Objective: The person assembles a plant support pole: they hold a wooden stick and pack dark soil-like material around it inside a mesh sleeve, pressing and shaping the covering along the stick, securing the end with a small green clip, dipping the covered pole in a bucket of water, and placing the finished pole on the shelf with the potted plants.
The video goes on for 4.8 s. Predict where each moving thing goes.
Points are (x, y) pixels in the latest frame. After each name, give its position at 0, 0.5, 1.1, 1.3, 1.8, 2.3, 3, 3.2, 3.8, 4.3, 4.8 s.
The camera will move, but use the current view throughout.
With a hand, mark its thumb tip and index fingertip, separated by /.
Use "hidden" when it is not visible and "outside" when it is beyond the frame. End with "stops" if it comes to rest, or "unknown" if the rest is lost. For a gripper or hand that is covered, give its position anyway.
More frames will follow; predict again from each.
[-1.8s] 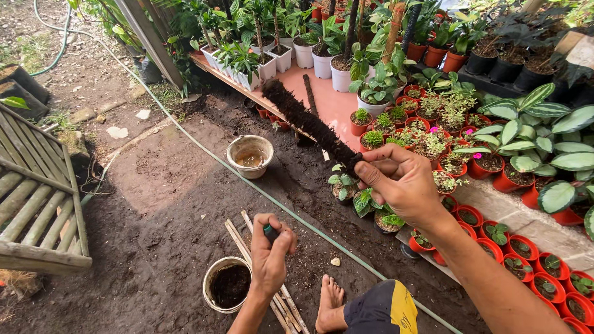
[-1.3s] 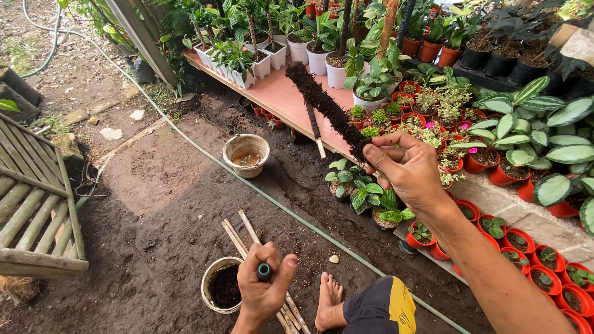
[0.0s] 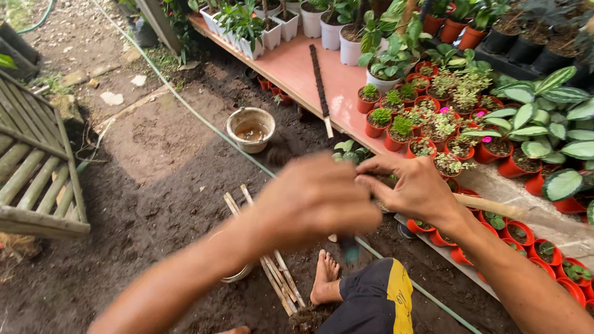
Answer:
wooden stick wrapped in dark fibre: (379, 184) (351, 157) (334, 162) (350, 146) (323, 199) (382, 190) (317, 176) (324, 223) (376, 203) (338, 179) (326, 225)
small green thread spool: (349, 249) (306, 240) (312, 192) (337, 231) (311, 167) (349, 204) (327, 178) (322, 171) (345, 219) (322, 224) (313, 169)
left hand: (342, 225)/(337, 221) (343, 224)/(321, 243) (342, 185)/(323, 200) (364, 215)/(343, 230) (344, 179)/(317, 178) (352, 199)/(355, 200) (352, 223)/(351, 221) (342, 198)/(316, 178) (349, 211)/(341, 208) (353, 215)/(330, 228) (340, 193)/(312, 182)
right hand: (363, 184)/(361, 169) (380, 176)/(378, 161) (366, 180)/(361, 167) (369, 162)/(369, 153) (358, 207)/(353, 196) (364, 198)/(361, 190) (363, 196)/(365, 186) (360, 227)/(362, 218) (364, 214)/(361, 208) (364, 207)/(369, 187) (367, 231)/(358, 212)

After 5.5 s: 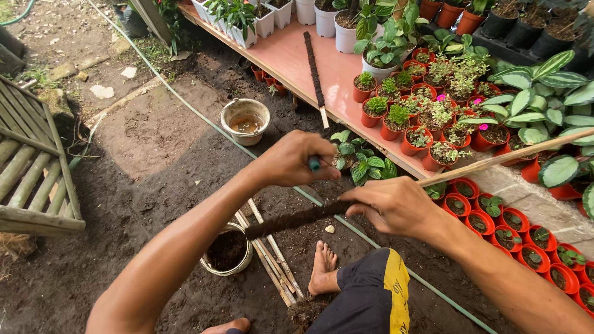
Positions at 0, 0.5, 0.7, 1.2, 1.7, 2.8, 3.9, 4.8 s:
wooden stick wrapped in dark fibre: (316, 213) (339, 154) (372, 187) (343, 146) (324, 195) (336, 173) (323, 215) (332, 161)
small green thread spool: (314, 164) (342, 221) (339, 201) (335, 216) (310, 178) (350, 241) (306, 163) (322, 215)
left hand: (332, 177)/(311, 170) (360, 217)/(346, 222) (349, 196)/(343, 194) (362, 207)/(342, 221) (337, 182)/(314, 188) (370, 235)/(350, 239) (339, 183)/(312, 179) (352, 205)/(334, 221)
right hand: (353, 208)/(346, 195) (364, 170)/(372, 160) (359, 189)/(355, 179) (368, 167)/(373, 158) (360, 205)/(357, 195) (366, 191)/(368, 174) (373, 211)/(360, 206) (363, 183)/(365, 169)

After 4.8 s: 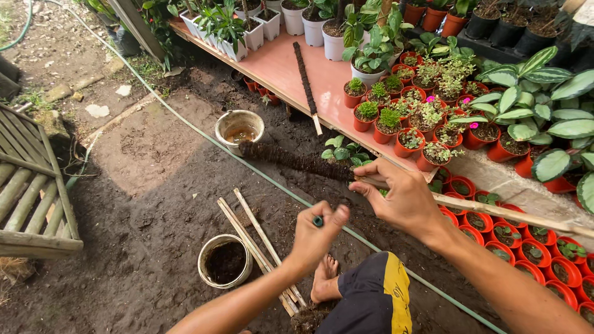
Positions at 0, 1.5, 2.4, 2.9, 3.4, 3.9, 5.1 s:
wooden stick wrapped in dark fibre: (323, 168) (326, 178) (328, 177) (317, 206) (315, 221) (317, 215) (321, 223)
small green thread spool: (317, 222) (349, 229) (299, 192) (291, 177) (293, 175) (304, 183) (333, 208)
left hand: (346, 210)/(329, 227) (359, 220)/(345, 225) (332, 200)/(320, 206) (329, 189)/(304, 193) (323, 191)/(295, 190) (317, 193)/(302, 194) (336, 207)/(328, 203)
right hand: (355, 188)/(356, 173) (365, 193)/(364, 181) (363, 196)/(355, 174) (365, 206)/(349, 192) (370, 214)/(346, 205) (368, 213)/(350, 203) (363, 218)/(359, 211)

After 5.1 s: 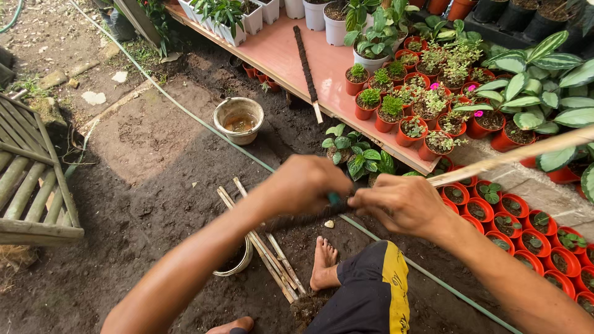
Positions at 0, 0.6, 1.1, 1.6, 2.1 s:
wooden stick wrapped in dark fibre: (320, 212) (326, 214) (362, 187) (335, 161) (331, 163)
small green thread spool: (332, 198) (329, 188) (348, 221) (344, 212) (331, 203)
left hand: (336, 197)/(328, 192) (326, 187)/(327, 184) (352, 209)/(348, 207) (356, 210)/(341, 211) (353, 204)/(333, 210)
right hand: (363, 208)/(359, 201) (360, 213)/(356, 200) (360, 197)/(362, 184) (360, 180)/(362, 167) (357, 180)/(359, 170)

